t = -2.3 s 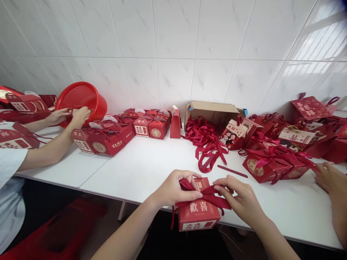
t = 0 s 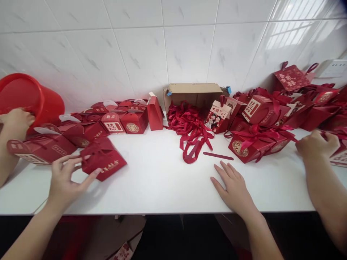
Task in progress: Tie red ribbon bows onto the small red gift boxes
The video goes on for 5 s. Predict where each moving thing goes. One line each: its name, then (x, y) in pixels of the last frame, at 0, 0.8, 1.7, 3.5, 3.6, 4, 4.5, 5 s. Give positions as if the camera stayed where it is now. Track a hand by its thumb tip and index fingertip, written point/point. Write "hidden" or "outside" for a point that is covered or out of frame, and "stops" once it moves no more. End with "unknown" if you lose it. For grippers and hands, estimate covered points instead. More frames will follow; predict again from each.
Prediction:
shiny red gift box with cord handles: (103, 160) (167, 180) (169, 179) (169, 179) (170, 179) (171, 178) (173, 184) (173, 185)
red satin ribbon: hidden (194, 165) hidden hidden (321, 237) (215, 200) (200, 206) (194, 198)
left hand: (101, 169)/(87, 161) (161, 197)/(152, 177) unknown
right hand: (214, 179)/(214, 167) (203, 176)/(200, 178) unknown

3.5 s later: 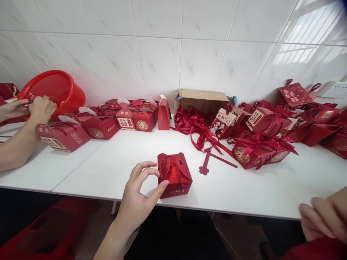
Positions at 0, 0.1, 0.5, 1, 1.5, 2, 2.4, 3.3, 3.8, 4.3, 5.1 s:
shiny red gift box with cord handles: (174, 175) (174, 175) (175, 175) (177, 180) (177, 180) (175, 178) (175, 182) (178, 184) (178, 181) (179, 181) (183, 181)
red satin ribbon: hidden (310, 232) (218, 192) (203, 196) (198, 189) (188, 167) (191, 195) (192, 198) (177, 172) (177, 166) (187, 171)
left hand: (160, 183)/(160, 180) (161, 194)/(165, 198) (174, 173)/(172, 156) (174, 172)/(180, 167) (176, 168)/(177, 172) (167, 164)/(168, 160) (161, 166)/(158, 163) (160, 157)/(161, 164) (151, 168)/(149, 176) (154, 157)/(156, 159) (162, 171)/(151, 183)

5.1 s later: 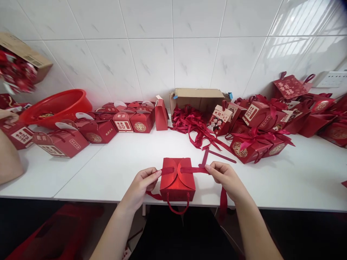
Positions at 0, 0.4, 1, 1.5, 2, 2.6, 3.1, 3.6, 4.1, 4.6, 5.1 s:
red satin ribbon: (185, 170) (185, 171) (187, 170) (187, 167) (188, 167) (184, 168) (185, 170) (182, 166) (185, 161) stops
left hand: (161, 172)/(150, 183) (159, 175)/(152, 185) (147, 192)/(153, 193) (159, 184)/(152, 167) (145, 170)/(145, 165) (137, 183)/(139, 177) (133, 179)/(136, 174) (116, 157)/(120, 154) (146, 109)/(150, 109) (156, 96)/(162, 92) (158, 96)/(159, 85)
right hand: (206, 165)/(213, 176) (205, 164)/(220, 175) (221, 168)/(219, 174) (205, 173)/(200, 186) (219, 165)/(215, 162) (216, 166)/(210, 165) (215, 169)/(208, 166) (229, 153)/(224, 148) (198, 104)/(187, 105) (196, 97)/(184, 96) (194, 105)/(187, 99)

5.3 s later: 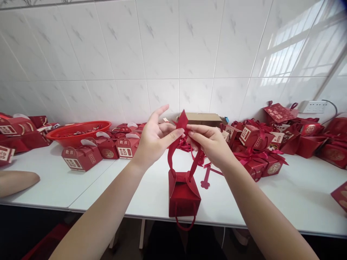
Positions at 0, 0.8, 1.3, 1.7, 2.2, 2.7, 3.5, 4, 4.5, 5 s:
shiny red gift box with cord handles: (184, 194) (184, 194) (184, 194) (186, 193) (185, 192) (187, 194) (187, 193) (191, 189) (189, 191) (187, 195)
red satin ribbon: (192, 168) (179, 145) (188, 180) (185, 181) (184, 182) (186, 184) (187, 183) (203, 171) (193, 175) (188, 179)
left hand: (183, 130)/(168, 106) (176, 131)/(177, 118) (142, 183)/(146, 180) (175, 179)/(172, 176) (178, 183)/(172, 174) (182, 188)/(183, 185) (178, 185)/(169, 191) (197, 184)/(188, 158) (186, 170)/(181, 159) (182, 181)/(181, 172)
right hand: (189, 133)/(182, 129) (195, 143)/(185, 139) (246, 183)/(245, 185) (196, 189)/(191, 174) (191, 187)/(196, 177) (193, 186)/(206, 194) (201, 184)/(214, 191) (209, 169)/(209, 177) (193, 178)/(190, 165) (191, 177)/(189, 181)

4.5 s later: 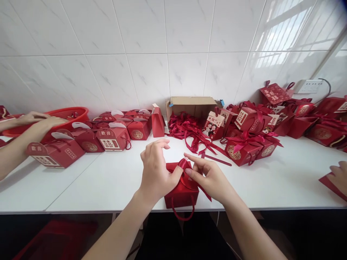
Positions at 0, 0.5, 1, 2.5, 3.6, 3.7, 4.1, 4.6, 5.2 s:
shiny red gift box with cord handles: (181, 186) (180, 189) (181, 186) (180, 189) (180, 183) (178, 184) (177, 191) (176, 195) (174, 195)
red satin ribbon: (185, 167) (180, 171) (182, 167) (177, 170) (180, 163) (180, 165) (179, 177) (176, 183) (170, 185)
left hand: (177, 162)/(171, 150) (173, 175)/(171, 164) (173, 168)/(168, 176) (177, 173)/(177, 173) (177, 173)/(178, 169) (177, 171)/(177, 171) (173, 174)/(175, 177) (170, 174)/(172, 180) (165, 174)/(168, 178)
right hand: (186, 171)/(182, 155) (183, 169)/(181, 173) (182, 166)/(180, 170) (180, 166)/(179, 165) (182, 166)/(177, 172) (185, 167)/(178, 172) (193, 174)/(188, 169) (176, 169)/(172, 156) (188, 185)/(166, 186)

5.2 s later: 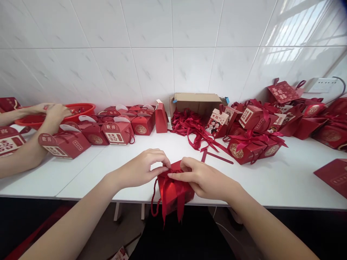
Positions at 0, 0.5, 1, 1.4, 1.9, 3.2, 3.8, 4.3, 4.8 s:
shiny red gift box with cord handles: (175, 188) (175, 185) (175, 186) (174, 188) (177, 191) (177, 192) (179, 192) stops
red satin ribbon: (172, 178) (174, 178) (173, 179) (175, 179) (178, 179) (180, 180) (184, 178) (186, 181) (186, 180)
left hand: (167, 167)/(170, 171) (170, 169)/(170, 172) (171, 169)/(166, 178) (173, 172)/(167, 181) (180, 178)/(175, 178) (178, 174)/(170, 181) (182, 175)/(178, 172) (185, 182)/(175, 181) (185, 182)/(186, 175)
right hand: (189, 179)/(168, 179) (195, 176)/(172, 187) (193, 177)/(171, 187) (193, 176)/(174, 186) (184, 172)/(181, 172) (188, 177)/(194, 180) (193, 177)/(193, 178) (198, 175)/(199, 177) (197, 177)/(196, 178)

